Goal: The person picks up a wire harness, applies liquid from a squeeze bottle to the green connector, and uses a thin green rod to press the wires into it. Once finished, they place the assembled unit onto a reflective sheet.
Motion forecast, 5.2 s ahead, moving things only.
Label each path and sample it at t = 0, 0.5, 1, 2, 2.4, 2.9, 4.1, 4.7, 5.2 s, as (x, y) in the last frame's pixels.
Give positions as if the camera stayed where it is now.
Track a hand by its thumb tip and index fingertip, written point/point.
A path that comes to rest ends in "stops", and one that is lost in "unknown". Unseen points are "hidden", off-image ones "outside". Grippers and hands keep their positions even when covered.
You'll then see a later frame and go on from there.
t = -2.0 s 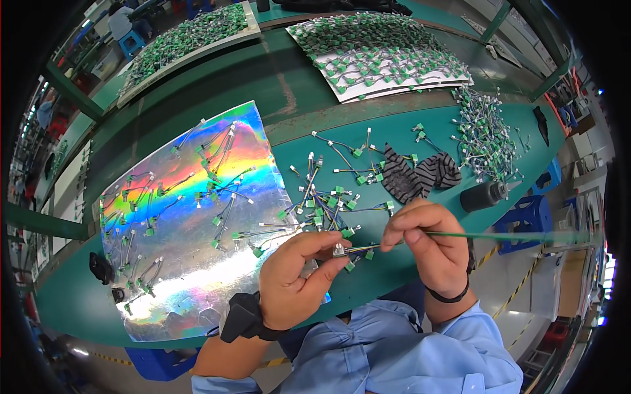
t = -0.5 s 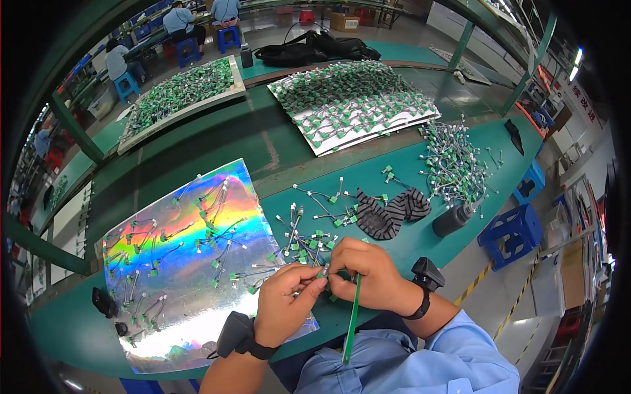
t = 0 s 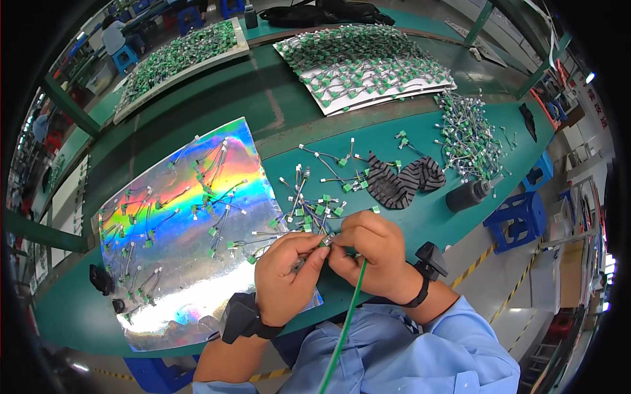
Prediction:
wire harness with green board and white plug: (327, 240) (321, 239) (332, 227) (348, 231) (347, 232) (335, 228) (351, 231) (326, 227) (326, 244)
thin green rod: (346, 323) (352, 331) (426, 270) (394, 206) (399, 207) (429, 265) (425, 222) (435, 237) (431, 257)
left hand: (325, 252)/(321, 238) (317, 250)/(315, 240) (315, 254)/(309, 234) (327, 269)/(333, 256) (327, 271)/(333, 260) (325, 270)/(328, 256) (325, 273)/(327, 253) (309, 259)/(330, 258) (308, 271)/(330, 267)
right hand: (338, 246)/(342, 241) (338, 256)/(337, 253) (350, 251)/(349, 248) (340, 261)/(341, 255) (343, 261)/(342, 255) (349, 268)/(349, 265) (348, 239)/(344, 242) (407, 229)/(361, 224) (356, 279)/(357, 269)

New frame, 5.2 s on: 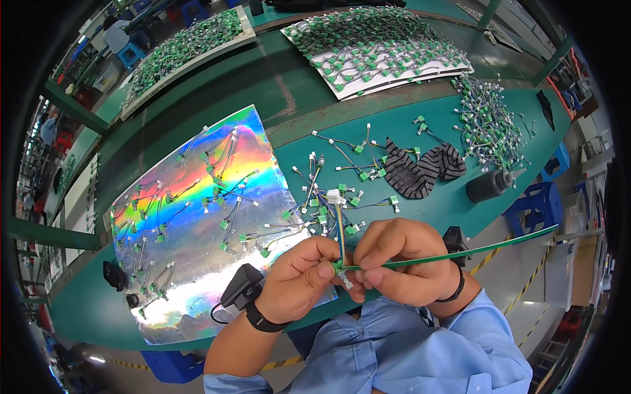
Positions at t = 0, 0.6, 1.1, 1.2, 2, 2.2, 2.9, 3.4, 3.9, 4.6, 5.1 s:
wire harness with green board and white plug: (341, 238) (358, 254) (356, 243) (355, 243) (359, 238) (358, 238) (363, 240) (364, 245) stops
thin green rod: (452, 255) (456, 246) (455, 252) (458, 260) (448, 256) (452, 256) (451, 251) (457, 258) (447, 243) (455, 253) (457, 265)
left hand: (322, 267)/(345, 262) (330, 269)/(353, 265) (328, 266)/(352, 262) (329, 265)/(351, 261) (334, 259)/(353, 256) (333, 261)/(353, 256) (337, 261)/(354, 256) (337, 263)/(351, 255) (340, 263)/(353, 257) stops

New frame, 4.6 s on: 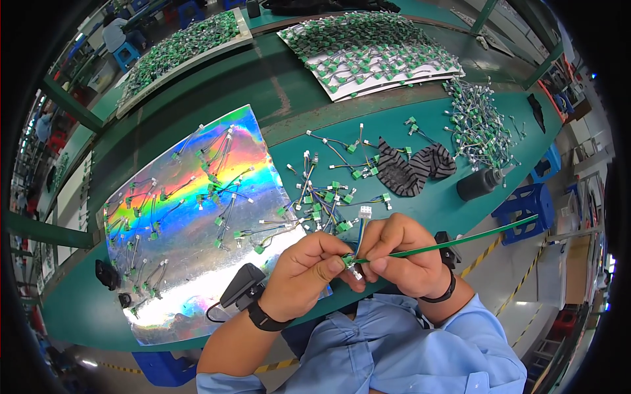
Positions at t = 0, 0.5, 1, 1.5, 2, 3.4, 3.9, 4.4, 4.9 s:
wire harness with green board and white plug: (360, 241) (362, 240) (369, 252) (363, 239) (372, 247) (371, 238) (366, 239) (365, 245) (359, 246)

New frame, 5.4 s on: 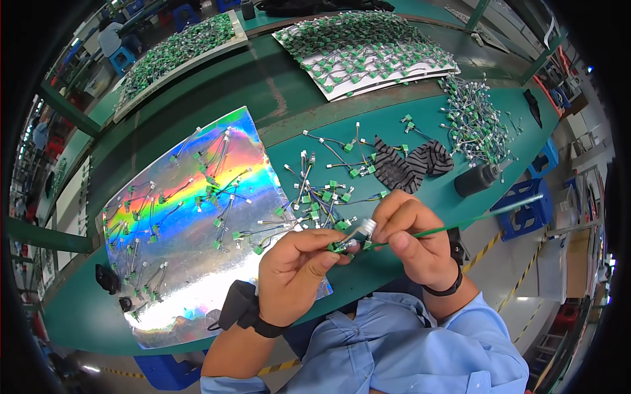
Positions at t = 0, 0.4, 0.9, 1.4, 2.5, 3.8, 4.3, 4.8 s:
wire harness with green board and white plug: (353, 238) (374, 236) (382, 239) (370, 230) (340, 221) (358, 275) (351, 267) (366, 286)
thin green rod: (456, 225) (452, 265) (464, 246) (402, 163) (452, 231) (465, 227) (465, 253) (463, 260)
left hand: (333, 258)/(335, 240) (342, 258)/(339, 240) (339, 256)/(342, 241) (332, 251)/(335, 238) (314, 252)/(316, 235) (338, 260)/(341, 234) (335, 263)/(348, 247) (334, 260)/(345, 248)
right hand: (390, 242)/(388, 239) (363, 247)/(356, 236) (353, 253)/(359, 242) (347, 247)/(348, 242) (378, 252)/(372, 249) (400, 255)/(400, 240) (369, 272)/(376, 265) (366, 274)/(375, 268)

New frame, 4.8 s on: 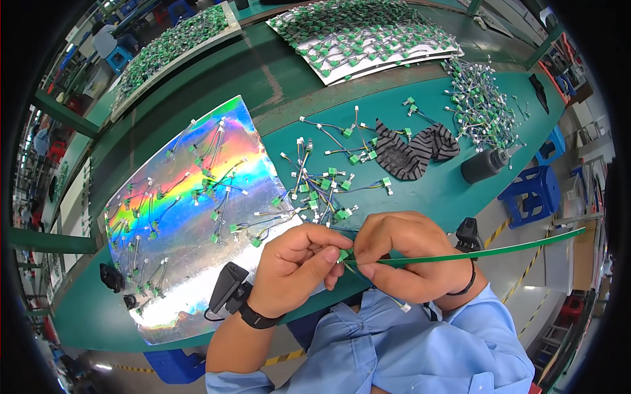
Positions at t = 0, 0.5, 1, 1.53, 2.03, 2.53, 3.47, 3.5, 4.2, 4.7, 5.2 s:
wire harness with green board and white plug: (367, 281) (370, 284) (369, 291) (364, 299) (368, 299) (367, 220) (321, 200) (322, 199) (322, 213) (324, 218) (335, 222)
thin green rod: (471, 254) (467, 247) (466, 249) (476, 275) (482, 237) (456, 239) (436, 237) (436, 236) (433, 232) (432, 229) (437, 226)
left hand: (332, 252)/(345, 240) (338, 256)/(348, 245) (341, 260)/(349, 248) (349, 268)/(354, 257) (355, 271)/(361, 259) (326, 233)/(335, 221) (310, 242)/(331, 221) (309, 242)/(331, 220) (312, 249)/(331, 235) (314, 252)/(333, 239) (323, 253)/(335, 241)
right hand: (367, 268)/(376, 263) (371, 268)/(377, 263) (373, 274)/(379, 269) (381, 284)/(382, 280) (393, 287)/(393, 287) (392, 238)/(384, 224) (371, 248)/(368, 234) (370, 251)/(368, 235) (367, 254)/(368, 243) (368, 256)/(373, 244) (370, 254)/(374, 245)

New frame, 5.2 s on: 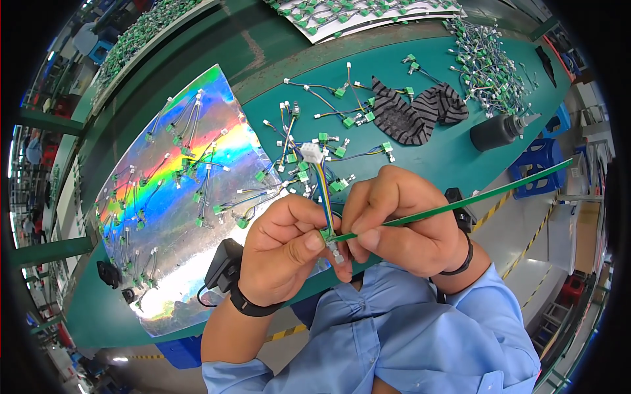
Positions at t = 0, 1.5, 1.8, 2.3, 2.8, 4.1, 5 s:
wire harness with green board and white plug: (325, 200) (326, 194) (323, 188) (344, 207) (335, 218) (341, 201) (343, 183)
thin green rod: (452, 206) (441, 202) (443, 205) (443, 182) (440, 184) (449, 209) (453, 226)
left hand: (311, 238)/(327, 222) (312, 230)/(325, 211) (308, 232)/(327, 209) (316, 238)/(333, 218) (320, 238)/(329, 221) (316, 234)/(329, 210) (314, 228)/(326, 200)
right hand: (368, 240)/(373, 229) (369, 237)/(372, 225) (372, 232)/(374, 222) (372, 223)/(375, 218) (368, 227)/(370, 223) (366, 234)/(372, 223) (370, 233)/(373, 222)

